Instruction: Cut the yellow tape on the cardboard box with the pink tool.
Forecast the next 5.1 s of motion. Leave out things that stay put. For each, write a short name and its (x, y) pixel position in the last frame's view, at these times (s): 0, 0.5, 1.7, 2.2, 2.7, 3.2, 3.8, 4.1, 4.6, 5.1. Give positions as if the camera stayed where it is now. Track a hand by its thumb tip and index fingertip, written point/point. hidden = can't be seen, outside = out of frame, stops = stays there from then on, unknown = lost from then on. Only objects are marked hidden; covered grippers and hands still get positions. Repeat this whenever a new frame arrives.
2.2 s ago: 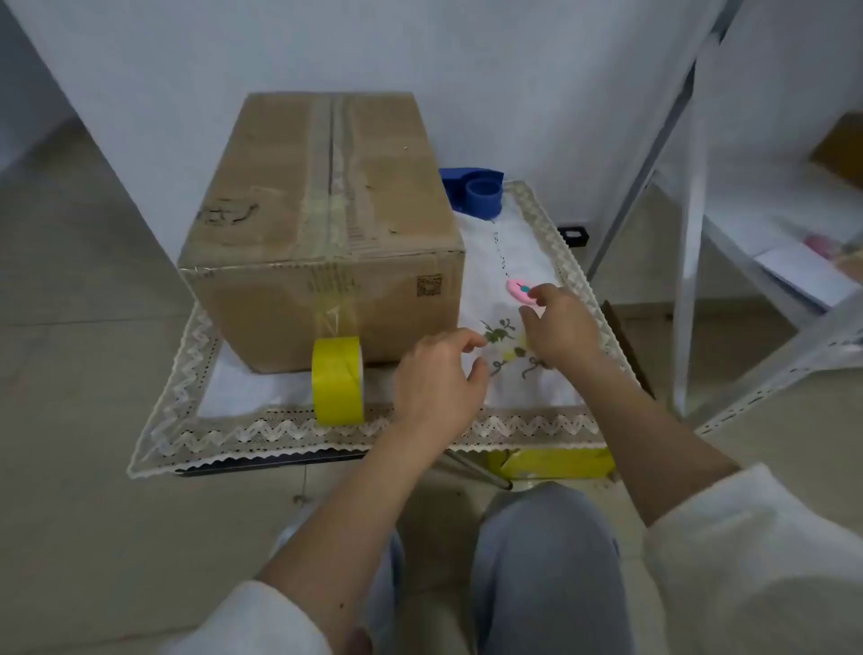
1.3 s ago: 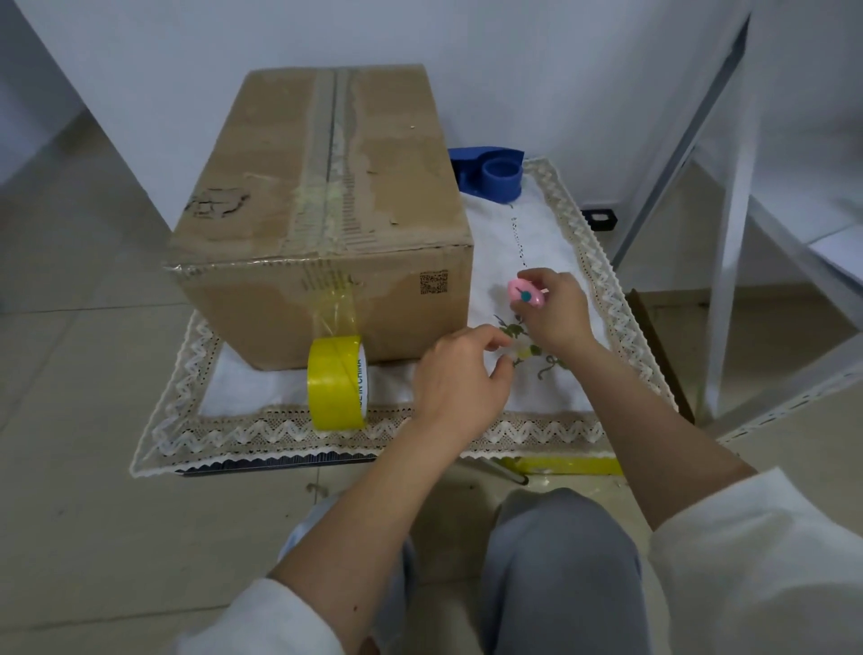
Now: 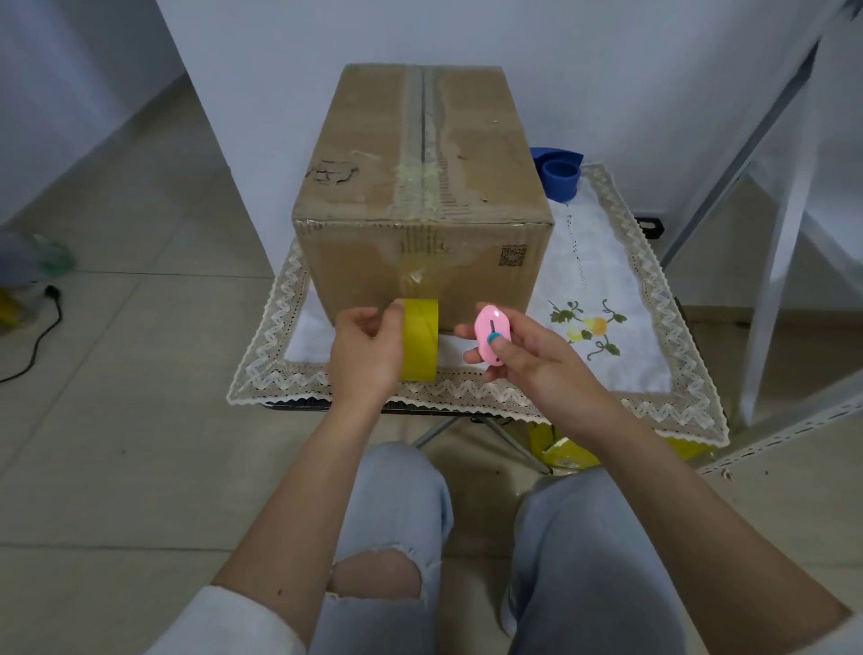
small pink cutter: (492, 334) (478, 320) (419, 290) (414, 292) (415, 293) (424, 293) (416, 293) (447, 294) (411, 290) (406, 289)
left hand: (396, 297)/(379, 310) (413, 294)/(407, 307) (402, 297)/(434, 325) (402, 296)/(433, 333) (403, 299)/(432, 333) (406, 295)/(435, 331) (400, 306)/(428, 336) (404, 296)/(438, 330) (398, 298)/(426, 333) (400, 297)/(429, 334)
right hand: (495, 341)/(476, 312) (476, 316)/(462, 307) (431, 303)/(420, 287) (444, 317)/(423, 300) (460, 334)/(439, 314) (445, 303)/(433, 288) (428, 275)/(420, 283) (450, 291)/(454, 289) (400, 282)/(403, 282) (397, 278)/(405, 281)

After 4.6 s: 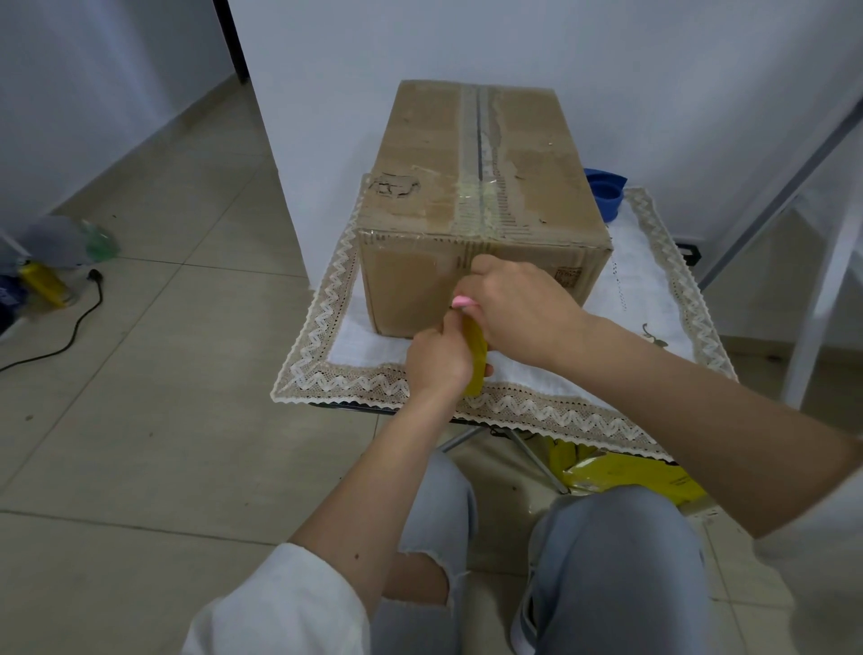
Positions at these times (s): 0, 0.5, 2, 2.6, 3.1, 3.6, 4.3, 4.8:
yellow tape roll: (473, 357) (473, 356) (470, 355) (468, 351) (460, 366) (470, 371) (640, 361) (616, 338)
small pink cutter: (464, 301) (458, 300) (476, 302) (493, 303) (502, 314) (542, 326) (701, 354) (686, 365)
left hand: (449, 307)/(474, 343) (451, 307)/(477, 345) (467, 303)/(491, 341) (462, 313)/(487, 340) (459, 333)/(478, 349) (453, 331)/(494, 356) (668, 366)/(657, 382) (628, 362)/(625, 353)
right hand: (455, 293)/(456, 292) (453, 289)/(458, 292) (466, 298)/(470, 297) (487, 294)/(490, 292) (493, 303)/(495, 303) (524, 327)/(516, 318) (704, 356)/(691, 339) (687, 364)/(691, 359)

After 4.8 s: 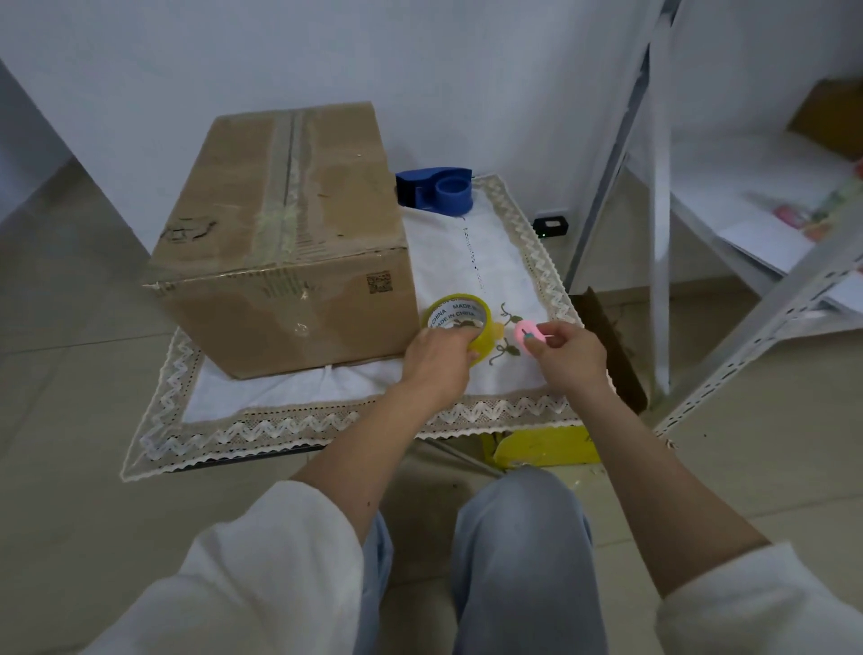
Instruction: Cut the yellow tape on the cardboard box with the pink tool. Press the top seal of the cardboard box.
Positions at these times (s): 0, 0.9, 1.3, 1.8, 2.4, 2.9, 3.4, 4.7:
left hand: (473, 346)/(474, 338) (484, 356)/(481, 324) (421, 329)/(432, 311) (215, 272)/(222, 239) (257, 273)/(260, 248) (266, 283)/(262, 250) (267, 283)/(262, 250) (225, 270)/(232, 240)
right hand: (528, 334)/(536, 328) (531, 337)/(542, 326) (454, 303)/(452, 299) (317, 283)/(318, 259) (285, 276)/(295, 247) (288, 296)/(301, 245) (291, 312)/(304, 248) (271, 277)/(278, 235)

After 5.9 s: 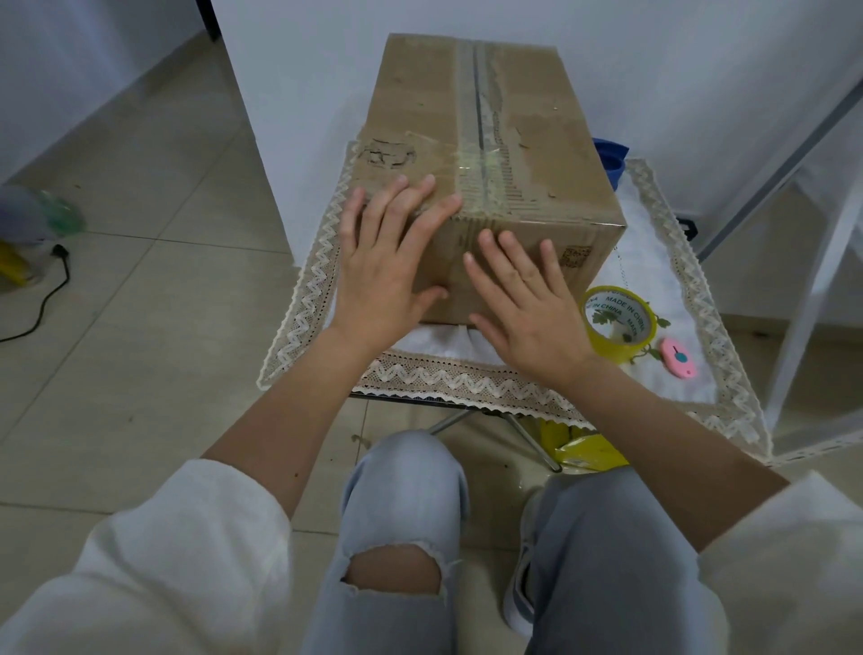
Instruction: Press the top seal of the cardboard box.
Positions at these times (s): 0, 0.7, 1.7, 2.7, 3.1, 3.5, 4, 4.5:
left hand: (445, 292)/(445, 194) (443, 293)/(447, 195) (461, 255)/(446, 203) (465, 223)/(452, 204) (473, 238)/(450, 207) (461, 281)/(448, 201) (470, 329)/(479, 254) (493, 342)/(481, 264)
right hand: (475, 299)/(477, 244) (470, 356)/(470, 303) (503, 276)/(547, 202) (497, 230)/(537, 208) (493, 242)/(539, 208) (492, 269)/(545, 206) (527, 289)/(556, 212) (540, 316)/(565, 243)

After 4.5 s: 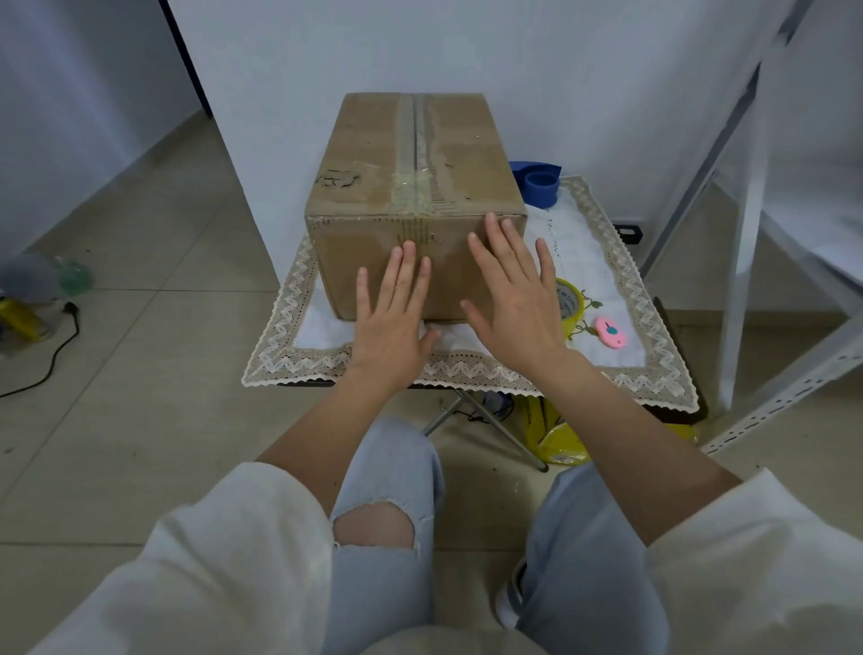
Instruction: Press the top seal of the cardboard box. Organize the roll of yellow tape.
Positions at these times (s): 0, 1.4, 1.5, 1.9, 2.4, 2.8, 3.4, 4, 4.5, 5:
yellow tape roll: (566, 305) (548, 306) (547, 299) (569, 280) (564, 278) stops
left hand: (438, 326)/(418, 260) (575, 326)/(567, 316) (576, 313)/(562, 316) (587, 291)/(584, 279) (575, 290)/(577, 270) (581, 296)/(568, 282) (589, 302)/(572, 290) stops
right hand: (469, 296)/(478, 234) (602, 264)/(598, 262) (601, 271)/(597, 269) (616, 253)/(585, 273) (583, 264)/(575, 262) (586, 273)/(566, 255) (595, 284)/(575, 263) (585, 277)/(567, 258) (587, 278)/(569, 258) (590, 278)/(574, 259)

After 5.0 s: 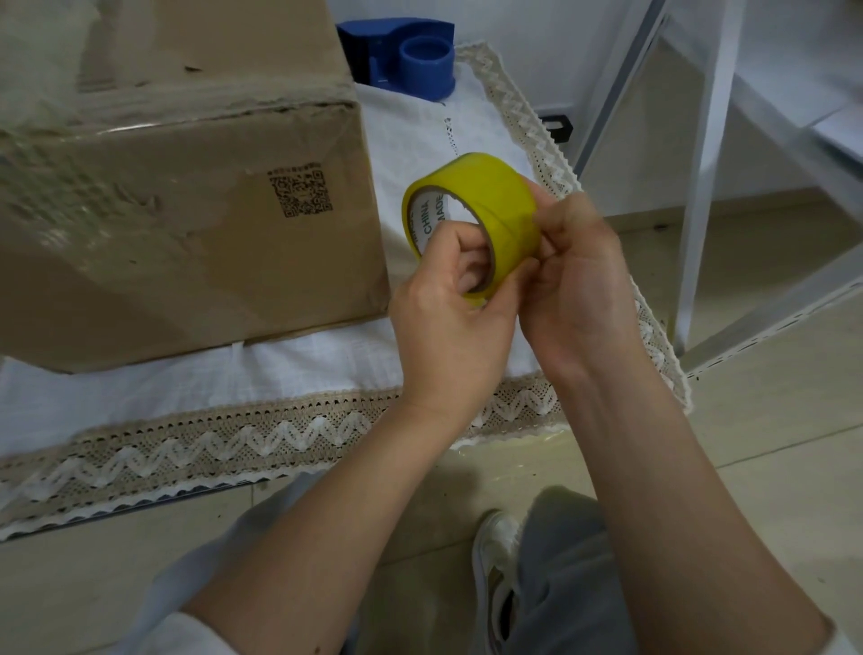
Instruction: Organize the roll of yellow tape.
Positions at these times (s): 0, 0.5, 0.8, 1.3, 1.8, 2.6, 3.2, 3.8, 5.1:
yellow tape roll: (472, 224) (472, 211) (455, 211) (448, 222) (449, 215) (439, 227) (451, 222) (461, 212) (466, 208)
left hand: (527, 263)/(493, 258) (524, 257)/(492, 242) (512, 245)/(477, 225) (510, 251)/(474, 239) (500, 238)/(475, 215) (497, 240)/(468, 230) (503, 237)/(473, 228) (524, 246)/(486, 227) (509, 241)/(485, 211)
right hand: (522, 230)/(490, 192) (524, 225)/(500, 175) (522, 211)/(522, 180) (527, 209)/(525, 211) (533, 199)/(532, 203) (506, 215)/(520, 189) (530, 199)/(515, 195) (509, 207)/(486, 197) (510, 206)/(473, 199)

